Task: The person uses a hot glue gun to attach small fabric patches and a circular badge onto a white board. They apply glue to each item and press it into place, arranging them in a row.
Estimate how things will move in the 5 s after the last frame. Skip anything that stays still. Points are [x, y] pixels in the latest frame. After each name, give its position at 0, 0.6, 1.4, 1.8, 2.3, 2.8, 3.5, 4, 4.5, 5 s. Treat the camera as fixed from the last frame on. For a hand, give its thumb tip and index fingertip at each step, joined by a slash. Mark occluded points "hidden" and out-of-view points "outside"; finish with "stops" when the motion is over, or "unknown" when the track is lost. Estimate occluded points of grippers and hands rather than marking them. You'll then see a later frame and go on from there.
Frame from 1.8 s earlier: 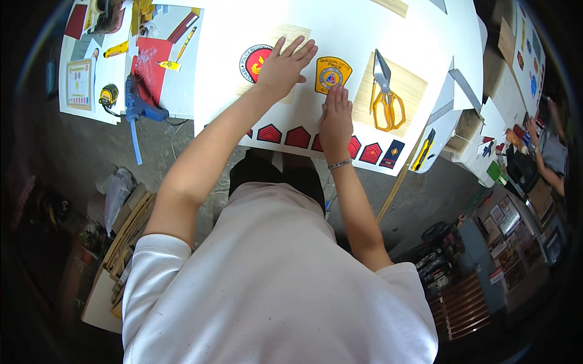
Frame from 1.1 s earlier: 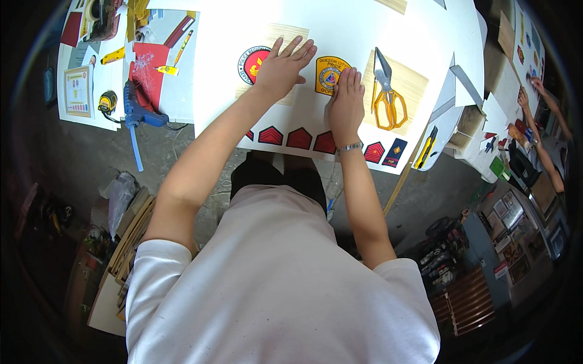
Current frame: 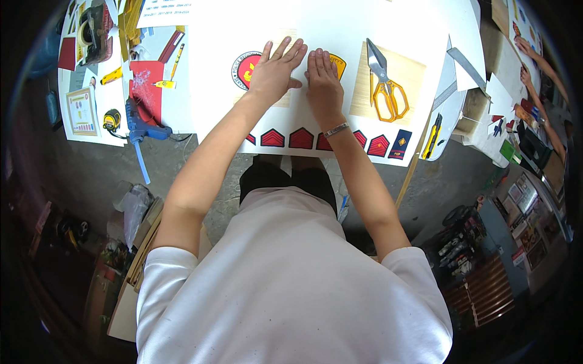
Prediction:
right hand: [311, 72]/[315, 53] [323, 81]/[329, 63] [318, 73]/[324, 55] [312, 108]/[315, 89] [307, 78]/[311, 60] [328, 83]/[333, 65] [304, 89]/[308, 71] [331, 79]/[338, 61] [324, 72]/[330, 54] [329, 81]/[335, 62]

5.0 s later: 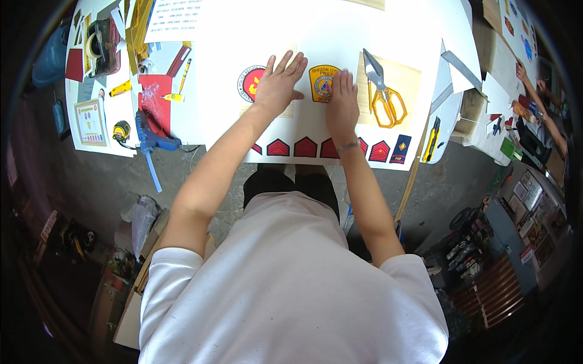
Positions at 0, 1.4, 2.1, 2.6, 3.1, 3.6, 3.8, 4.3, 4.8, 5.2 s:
left hand: [301, 97]/[305, 60] [299, 96]/[304, 59] [302, 86]/[304, 56] [316, 138]/[319, 117] [328, 155]/[336, 135] [328, 153]/[335, 134] [328, 158]/[335, 133] [304, 188]/[302, 171] [255, 230]/[253, 226] [234, 217]/[237, 215]
right hand: [329, 91]/[335, 73] [319, 116]/[321, 98] [322, 99]/[326, 81] [369, 163]/[373, 157] [347, 146]/[359, 135] [353, 140]/[360, 134] [351, 145]/[359, 136] [354, 186]/[349, 190] [259, 233]/[257, 231] [295, 198]/[295, 198]

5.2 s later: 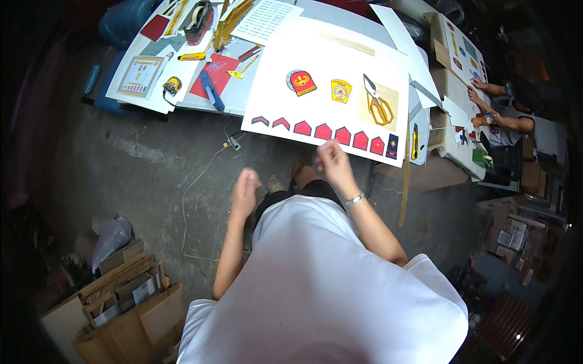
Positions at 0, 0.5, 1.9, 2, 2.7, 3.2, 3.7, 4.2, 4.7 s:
red scout patch stacked on round white-rimmed patch: [301, 83] [301, 83] [248, 91] [247, 91] [237, 93] [245, 93] [362, 92] [391, 89] [391, 78]
left hand: [253, 177]/[254, 182] [217, 225]/[216, 230] [176, 179]/[180, 180] [178, 177]/[182, 177] [181, 138]/[185, 143] [186, 177]/[189, 181] [204, 170]/[205, 177] [256, 164]/[250, 168] [287, 104]/[286, 108]
right hand: [322, 148]/[321, 152] [330, 95]/[333, 95] [258, 87]/[263, 88] [256, 89]/[262, 90] [238, 98]/[254, 92] [252, 96]/[257, 97] [369, 94]/[370, 95] [406, 95]/[405, 97] [362, 77]/[362, 86]

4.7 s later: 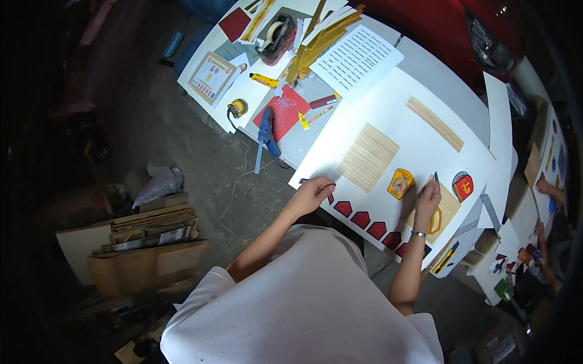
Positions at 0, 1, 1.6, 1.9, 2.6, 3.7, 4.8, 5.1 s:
white sheet with printed text: [356, 62] [356, 62] [356, 62] [356, 60] [329, 36] hidden hidden hidden
round pink patch with gold emblem: hidden hidden hidden hidden hidden [220, 332] [222, 331] [238, 322]
left hand: [334, 188]/[334, 187] [316, 186]/[312, 192] [343, 82]/[320, 75] [329, 74]/[305, 76] [306, 46]/[301, 37] [312, 293]/[313, 291] [242, 320]/[246, 320] [248, 313]/[249, 312]
right hand: [431, 178]/[426, 188] [386, 221]/[381, 222] [442, 228]/[439, 227] [440, 244]/[437, 242] [423, 228]/[421, 225] [250, 276]/[247, 270] [215, 319]/[215, 317] [212, 309]/[210, 305]

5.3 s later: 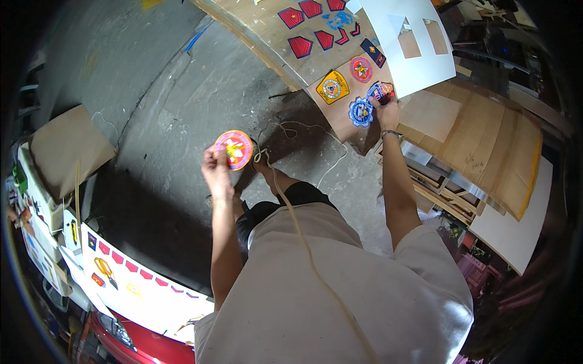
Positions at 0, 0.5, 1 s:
round pink patch with gold emblem: [233, 150] [199, 200] [207, 204]
blue shield-shaped patch: [378, 93] [354, 92] [354, 92]
left hand: [221, 146]/[222, 145] [191, 199]/[193, 200] [196, 203]/[200, 204]
right hand: [368, 99]/[389, 97] [392, 88]/[396, 93] [403, 90]/[405, 91]

